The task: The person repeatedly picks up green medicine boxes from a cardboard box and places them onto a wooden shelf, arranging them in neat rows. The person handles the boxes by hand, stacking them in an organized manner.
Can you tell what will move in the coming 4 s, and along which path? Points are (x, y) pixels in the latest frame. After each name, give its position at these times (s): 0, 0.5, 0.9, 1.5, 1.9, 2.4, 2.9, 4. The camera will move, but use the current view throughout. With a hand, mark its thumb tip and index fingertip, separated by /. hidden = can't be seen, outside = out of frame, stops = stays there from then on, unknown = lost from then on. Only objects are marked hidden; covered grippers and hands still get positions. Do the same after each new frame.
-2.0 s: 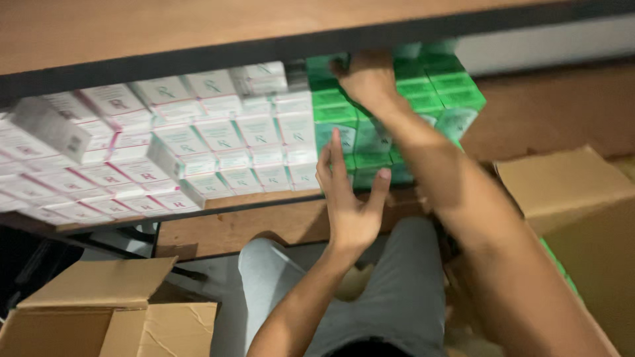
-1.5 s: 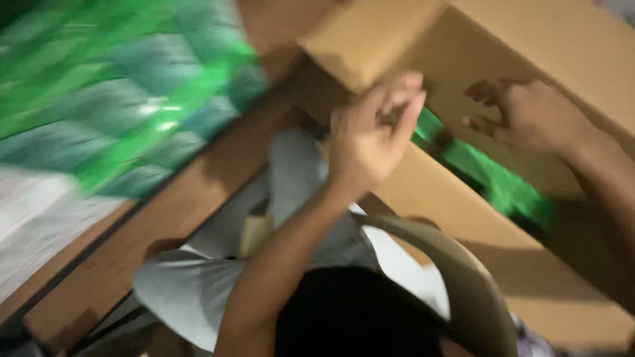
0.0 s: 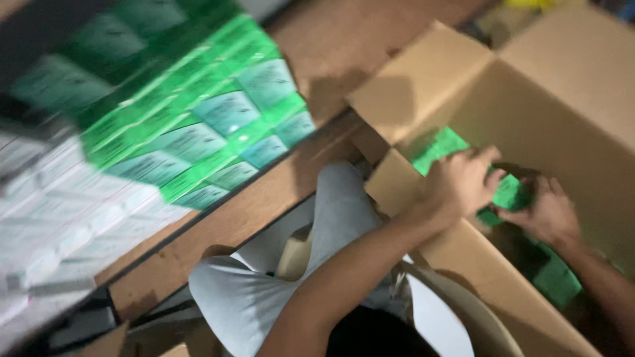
green medicine box: (508, 191) (467, 92) (276, 136) (176, 17) (146, 26) (139, 30) stops
green medicine box: (489, 206) (428, 97) (232, 135) (177, 198) (185, 190) (241, 1) outside outside
left hand: (506, 172)/(498, 153) (469, 175)/(390, 108) (287, 175)/(203, 148) (127, 245)/(107, 223) (144, 229)/(117, 212) (202, 169)/(126, 151) (231, 161)/(163, 132) (480, 190)/(487, 177)
right hand: (498, 212)/(531, 181) (440, 150)/(482, 51) (288, 152)/(247, 118) (178, 0)/outside (144, 11)/outside (228, 5)/outside outside (534, 274)/(543, 245)

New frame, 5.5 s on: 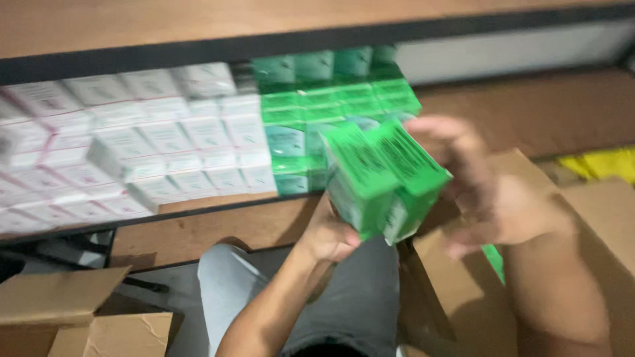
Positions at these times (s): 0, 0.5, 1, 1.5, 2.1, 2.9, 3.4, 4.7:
green medicine box: (412, 178) (413, 57) (376, 45) (353, 38) stops
green medicine box: (359, 178) (340, 164) (343, 171) (302, 125) (242, 59) hidden hidden (269, 55)
green medicine box: hidden hidden hidden hidden hidden hidden outside (482, 179)
green medicine box: hidden hidden hidden hidden hidden hidden outside (436, 173)
left hand: (354, 239)/(377, 171) (338, 192)/(332, 160) (336, 197)/(335, 172) (314, 152)/(289, 133) (319, 173)/(249, 136) (498, 250)/(506, 237) (531, 284)/(550, 255) (453, 221)/(432, 146)
right hand: (447, 258)/(415, 131) (409, 53)/(409, 48) (369, 46)/(384, 25) (347, 133)/(332, 89) (266, 63)/(275, 48) (521, 292)/(522, 277) outside (460, 207)/(486, 125)

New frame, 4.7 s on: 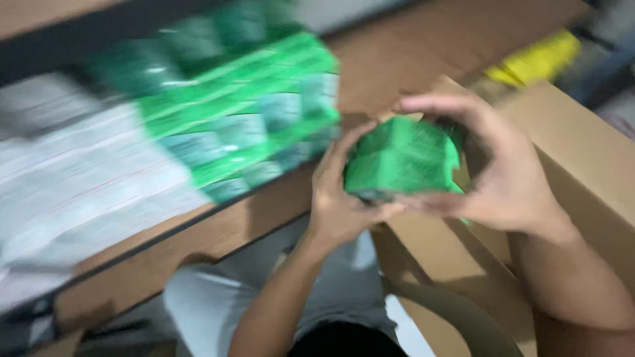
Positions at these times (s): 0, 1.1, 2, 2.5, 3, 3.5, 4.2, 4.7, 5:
green medicine box: (427, 159) (215, 32) (145, 29) stops
green medicine box: (377, 161) (198, 204) (246, 24) hidden hidden hidden hidden hidden hidden
green medicine box: hidden hidden hidden hidden (522, 298) (503, 299) (504, 296) (508, 291) (510, 299)
left hand: (408, 201)/(367, 126) (216, 221)/(160, 205) (203, 77)/(175, 39) (362, 112)/(353, 84) (486, 224)/(499, 200) (490, 231)/(504, 204) (487, 227)/(500, 201) (489, 232)/(501, 205) (487, 232)/(498, 207)
right hand: (409, 202)/(416, 101) (229, 13)/outside (263, 14)/outside (432, 157)/(429, 121) (529, 300)/(543, 296) (511, 316)/(521, 294) (501, 310)/(524, 291) (515, 319)/(516, 286) (515, 317)/(521, 294)

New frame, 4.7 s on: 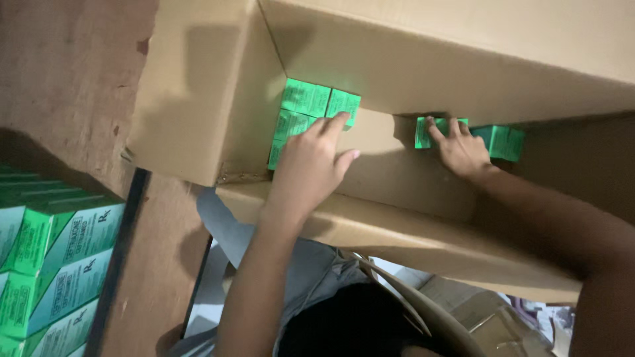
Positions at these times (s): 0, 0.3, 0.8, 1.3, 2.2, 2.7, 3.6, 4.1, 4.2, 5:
green medicine box: (454, 129) (458, 134) (451, 139) (456, 140) hidden outside outside outside stops
green medicine box: (427, 133) (433, 139) (428, 141) (433, 142) hidden outside outside outside outside hidden
left hand: (356, 157)/(344, 115) (355, 157)/(343, 119) (353, 156)/(342, 118) (355, 155)/(342, 118) outside outside outside outside outside unknown
right hand: (447, 153)/(430, 122) (446, 152)/(438, 125) (435, 161)/(442, 127) (437, 158)/(445, 122) unknown

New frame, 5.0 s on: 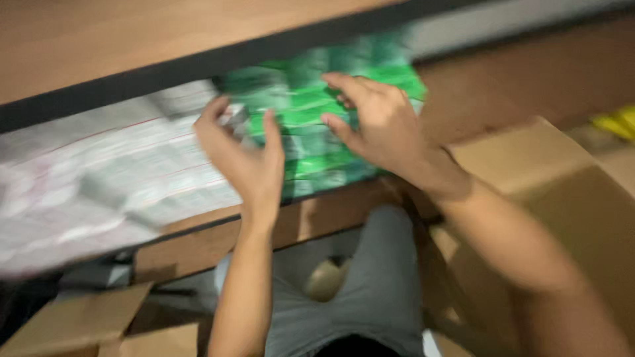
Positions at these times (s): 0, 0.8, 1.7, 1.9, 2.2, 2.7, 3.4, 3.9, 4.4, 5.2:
left hand: (268, 112)/(223, 97) outside outside outside outside outside outside outside outside outside
right hand: (321, 115)/(324, 73) outside outside outside outside outside outside outside outside outside

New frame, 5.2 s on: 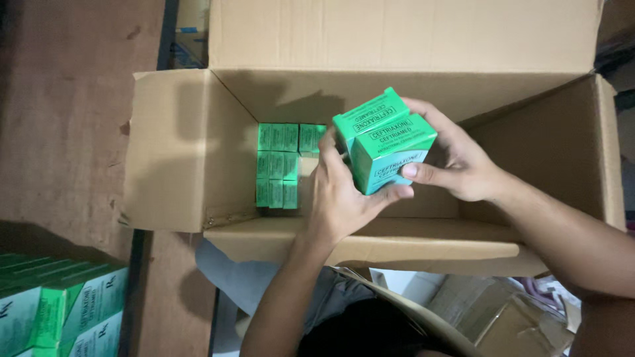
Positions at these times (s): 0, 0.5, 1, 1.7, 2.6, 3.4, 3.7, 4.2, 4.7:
green medicine box: (369, 119) (329, 138) (375, 167) (334, 167) (344, 164) (364, 153) (370, 144) (348, 143) (308, 167)
green medicine box: (394, 154) (413, 124) (402, 129) (421, 125) (390, 160) (388, 162) (380, 158) (345, 141) (344, 148)
left hand: (408, 190)/(336, 123) (342, 157)/(309, 136) (359, 171)/(340, 146) (332, 163)/(303, 133) (371, 190)/(339, 140) (385, 203)/(341, 137) (393, 201)/(337, 132) (342, 156)/(299, 125) (346, 162)/(291, 130)
right hand: (408, 171)/(398, 109) (432, 134)/(420, 99) (418, 136)/(405, 101) (423, 147)/(422, 78) (398, 181)/(378, 120) (400, 185)/(377, 137) (391, 182)/(372, 128) (439, 143)/(448, 133) (455, 146)/(455, 125)

